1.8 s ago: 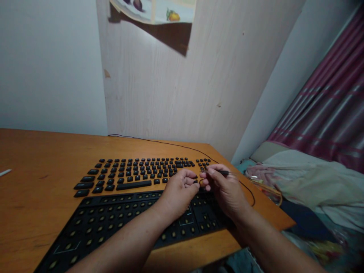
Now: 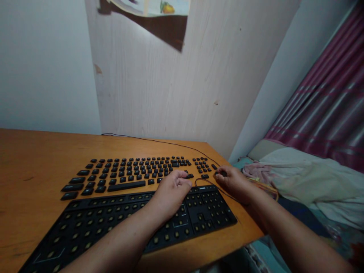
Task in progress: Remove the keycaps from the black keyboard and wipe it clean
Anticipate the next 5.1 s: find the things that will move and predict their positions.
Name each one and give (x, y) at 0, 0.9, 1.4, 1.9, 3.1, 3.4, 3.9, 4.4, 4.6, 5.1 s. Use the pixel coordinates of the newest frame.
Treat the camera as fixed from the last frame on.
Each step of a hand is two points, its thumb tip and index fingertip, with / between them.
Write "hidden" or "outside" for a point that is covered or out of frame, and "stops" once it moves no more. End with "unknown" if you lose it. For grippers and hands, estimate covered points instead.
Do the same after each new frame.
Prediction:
wire keycap puller with black handle: (222, 174) (220, 173) (219, 173) (219, 172) (250, 204) (249, 205) (245, 200) (246, 204) (244, 206) (245, 208)
right hand: (217, 177)/(217, 178) (215, 175)/(211, 173) (214, 174)/(212, 175) (213, 173)/(212, 174) (238, 201)/(242, 210) (235, 202)/(240, 212) (230, 196)/(235, 208) (232, 200)/(238, 213) (230, 202)/(237, 214) (231, 204)/(235, 211)

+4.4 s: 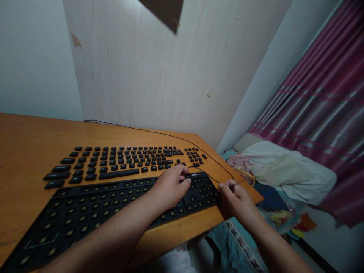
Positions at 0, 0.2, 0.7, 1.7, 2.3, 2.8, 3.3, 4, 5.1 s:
wire keycap puller with black handle: (231, 187) (230, 188) (230, 190) (242, 190) (231, 196) (205, 189) (207, 188) (229, 172) hidden
long black keycap: hidden hidden hidden (224, 189) (219, 189) (195, 178) (194, 182) (219, 165) (209, 162)
left hand: (190, 181)/(191, 177) (190, 181)/(190, 178) (190, 182)/(191, 178) (190, 183)/(190, 179) (189, 184)/(191, 179) (194, 178)/(195, 177) (192, 180)/(193, 175) (188, 174)/(188, 173) (186, 173)/(186, 173)
right hand: (220, 184)/(224, 195) (218, 185)/(223, 195) (219, 187)/(221, 193) (232, 183)/(230, 188) (221, 194)/(224, 198) (196, 187)/(194, 184) (200, 187)/(199, 184) (220, 170)/(222, 172) (210, 165)/(212, 168)

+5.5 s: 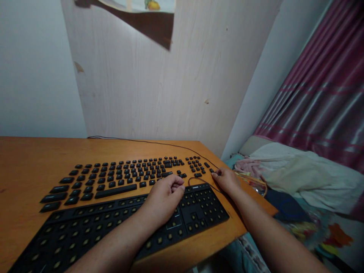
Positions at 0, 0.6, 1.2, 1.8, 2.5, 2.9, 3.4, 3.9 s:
wire keycap puller with black handle: hidden (236, 170) (254, 196) (213, 212) outside outside outside hidden
left hand: (185, 187)/(185, 186) (182, 180)/(183, 178) (170, 162)/(169, 157) (197, 225)/(196, 218) outside outside outside unknown
right hand: (213, 174)/(217, 177) (230, 164)/(227, 168) (244, 187)/(239, 189) (209, 218)/(210, 195) outside/(124, 224) outside/(121, 225) outside/(104, 241) outside/(97, 248)

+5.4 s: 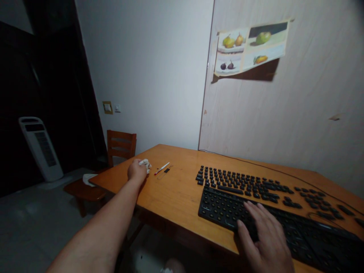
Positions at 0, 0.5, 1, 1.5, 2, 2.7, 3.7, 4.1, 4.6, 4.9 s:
crumpled white wipe: (145, 165) (199, 193) (248, 238) (278, 244) (240, 202) (229, 201) (208, 186) (214, 190) (236, 196) (256, 202)
left hand: (145, 166)/(144, 163) (192, 189)/(196, 182) (245, 241)/(255, 238) (226, 213)/(223, 192) (216, 228)/(210, 182) unknown
right hand: (242, 227)/(247, 206) (252, 229)/(252, 205) (259, 261)/(259, 225) (283, 232)/(279, 222) (243, 196)/(237, 190) (235, 208)/(228, 198) (210, 188)/(210, 187) (218, 191)/(217, 192) (241, 198)/(239, 198) (260, 203)/(258, 203)

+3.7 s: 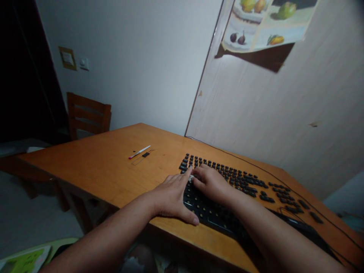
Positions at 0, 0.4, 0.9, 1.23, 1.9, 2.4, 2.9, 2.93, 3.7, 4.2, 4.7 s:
crumpled white wipe: (192, 177) (198, 182) (220, 190) (237, 196) (249, 197) (217, 191) (233, 194) (231, 193) (191, 184) (195, 182) (197, 185)
right hand: (194, 179)/(194, 179) (202, 183)/(201, 184) (224, 192)/(222, 192) (241, 198)/(239, 198) (252, 198)/(249, 198) (221, 194)/(218, 190) (235, 195)/(234, 197) (233, 194)/(233, 197) (196, 186)/(191, 184) (200, 192)/(193, 191) (206, 194)/(198, 194)

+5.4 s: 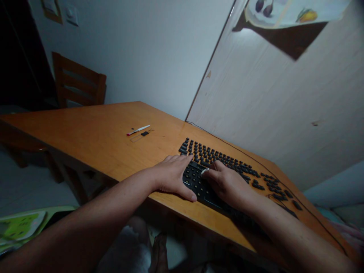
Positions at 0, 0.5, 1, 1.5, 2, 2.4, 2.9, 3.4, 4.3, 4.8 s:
crumpled white wipe: (204, 172) (207, 173) (210, 174) (221, 180) (234, 186) (235, 184) hidden hidden hidden hidden
right hand: (210, 180)/(203, 178) (213, 185)/(207, 180) (219, 184)/(210, 183) (230, 190)/(220, 187) (243, 198)/(234, 195) (243, 193)/(236, 190) (242, 197)/(236, 195) (257, 204)/(250, 202) (262, 206)/(257, 205) (273, 207)/(267, 205)

